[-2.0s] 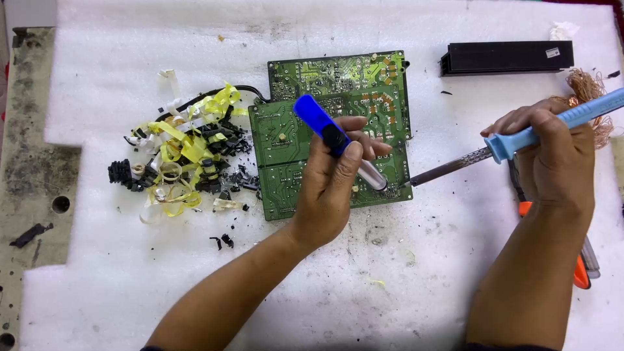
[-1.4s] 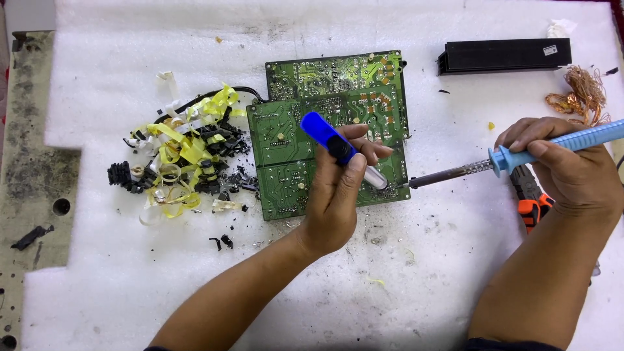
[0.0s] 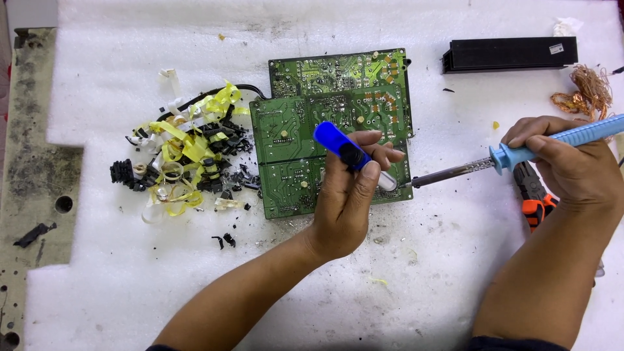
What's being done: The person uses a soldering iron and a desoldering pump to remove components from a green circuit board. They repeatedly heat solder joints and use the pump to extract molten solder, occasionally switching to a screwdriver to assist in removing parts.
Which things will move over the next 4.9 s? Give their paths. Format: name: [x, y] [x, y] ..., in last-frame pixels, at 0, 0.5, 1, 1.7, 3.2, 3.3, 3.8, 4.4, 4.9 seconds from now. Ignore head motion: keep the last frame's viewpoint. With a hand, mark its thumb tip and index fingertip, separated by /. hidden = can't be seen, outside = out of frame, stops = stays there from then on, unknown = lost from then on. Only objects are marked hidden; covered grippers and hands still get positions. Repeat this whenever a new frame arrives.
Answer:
blue and silver desoldering pump: [356, 158] [358, 159] [359, 160] [360, 161] [394, 180] [392, 180] [274, 134] [266, 108] [273, 97]
light blue soldering iron: [512, 156] [511, 156] [511, 158] [512, 161] [559, 143] [555, 142] [511, 134] [503, 133] [499, 129]
left hand: [373, 168]/[377, 138] [374, 170]/[379, 140] [376, 172]/[380, 142] [379, 174]/[382, 144] [411, 190]/[420, 166] [409, 191]/[418, 167] [252, 107]/[300, 138] [263, 105]/[282, 80] [296, 102]/[284, 74]
right hand: [528, 139]/[513, 145] [527, 142]/[516, 143] [527, 145]/[514, 147] [529, 151]/[513, 150] [598, 114]/[576, 135] [594, 114]/[572, 132] [548, 99]/[521, 120] [548, 104]/[513, 119] [545, 90]/[507, 115]

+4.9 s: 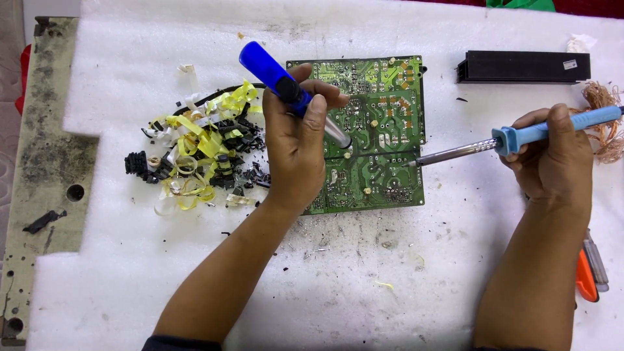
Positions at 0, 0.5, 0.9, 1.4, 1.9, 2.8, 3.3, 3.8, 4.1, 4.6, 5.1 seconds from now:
blue and silver desoldering pump: [296, 97] [287, 99] [307, 107] [311, 109] [316, 112] [324, 116] [330, 119] [329, 122] [331, 122] stops
light blue soldering iron: [512, 139] [502, 132] [484, 135] [486, 136] [488, 140] [487, 139] [489, 144] [490, 148] [492, 149] [494, 152] [494, 154]
left hand: [319, 102]/[309, 75] [301, 98]/[295, 70] [321, 107]/[317, 76] [327, 110]/[323, 80] [332, 114]/[328, 83] [343, 121]/[336, 89] [349, 124]/[341, 90] [350, 128]/[344, 94] [351, 128]/[343, 94] [353, 130]/[345, 96] [354, 132]/[346, 98]
right hand: [560, 104]/[521, 127] [523, 108]/[509, 125] [495, 111]/[491, 127] [496, 114]/[492, 127] [495, 126]/[487, 132] [490, 123]/[491, 133] [494, 130]/[501, 140] [498, 140]/[497, 144] [499, 138]/[500, 146] [500, 141]/[500, 149] [498, 148]/[497, 151]

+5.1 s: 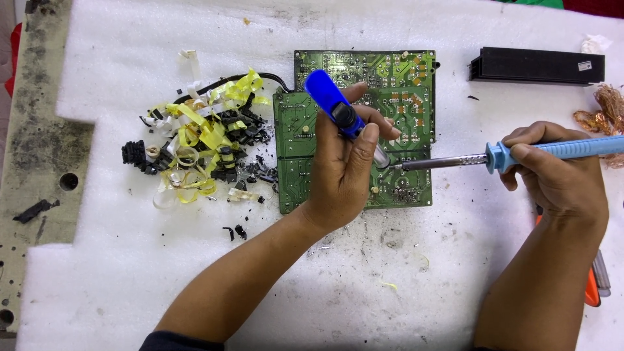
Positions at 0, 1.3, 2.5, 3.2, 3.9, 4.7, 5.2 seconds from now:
right hand: [513, 150]/[512, 153] [521, 144]/[519, 148] [516, 124]/[520, 139] [511, 143]/[523, 149] [516, 133]/[527, 145] [509, 159]/[519, 160] [508, 155]/[511, 154]

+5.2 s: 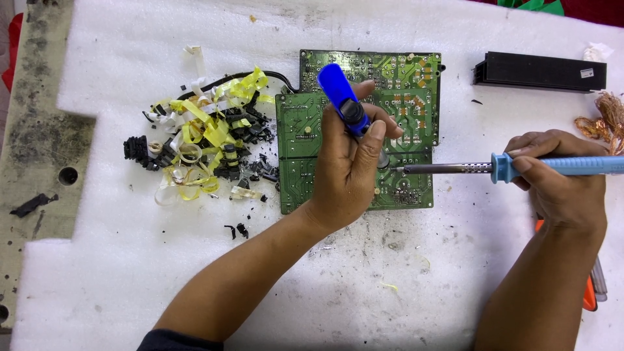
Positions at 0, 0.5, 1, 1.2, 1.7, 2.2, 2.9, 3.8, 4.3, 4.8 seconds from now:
blue and silver desoldering pump: [355, 117] [355, 120] [367, 127] [312, 95] [264, 87] [282, 81] [289, 83] [303, 91] [320, 89] [299, 67]
light blue soldering iron: [511, 168] [511, 169] [561, 138] [542, 132] [544, 124] [524, 135] [513, 145] [505, 138] [510, 139] [491, 139]
left hand: [376, 126]/[371, 89] [377, 129]/[371, 93] [388, 142]/[389, 123] [307, 92]/[347, 85] [263, 78]/[274, 47] [286, 80]/[292, 52] [307, 82]/[295, 60] [325, 93]/[320, 63] [344, 97]/[337, 65] [325, 75]/[314, 43]
right hand: [511, 160]/[513, 158] [513, 166]/[513, 159] [590, 115]/[585, 135] [565, 113]/[559, 129] [579, 121]/[561, 118] [554, 111]/[528, 129] [529, 120]/[530, 135] [524, 118]/[520, 128] [536, 113]/[523, 129] [511, 117]/[500, 131]

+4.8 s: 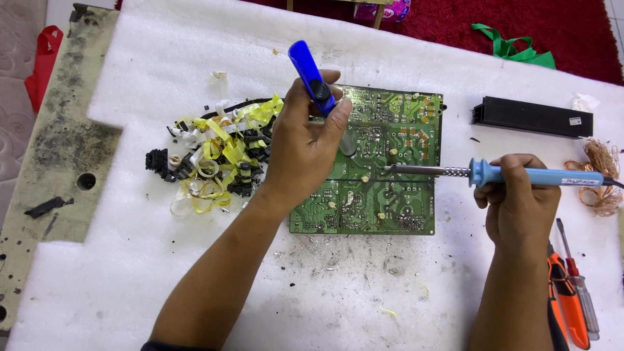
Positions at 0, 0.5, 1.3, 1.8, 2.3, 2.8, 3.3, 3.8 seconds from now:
blue and silver desoldering pump: [324, 98] [320, 99] [343, 110] stops
light blue soldering iron: [489, 174] [466, 174] [482, 173] [479, 172] [477, 181] [473, 189] stops
left hand: [346, 106]/[338, 79] [340, 108]/[334, 72] [363, 121]/[360, 85] stops
right hand: [507, 155]/[497, 167] [483, 163]/[475, 167] [499, 160]/[491, 165] [499, 160]/[489, 164] [495, 168]/[490, 172] [485, 181]/[488, 183] stops

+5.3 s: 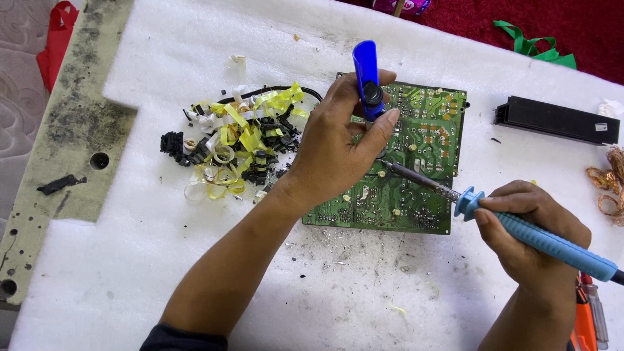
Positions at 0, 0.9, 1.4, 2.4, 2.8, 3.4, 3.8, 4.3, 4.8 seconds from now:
light blue soldering iron: [483, 209] [482, 211] [480, 214] [481, 216] [478, 218] [478, 219] [478, 218] [478, 219] [470, 225]
right hand: [473, 210]/[487, 203] [472, 218]/[490, 209] [468, 223]/[484, 213] [469, 225]/[484, 213] [466, 231]/[477, 214] [464, 228]/[474, 218] [465, 228]/[477, 216] [466, 226]/[478, 214] [459, 236]/[468, 224]

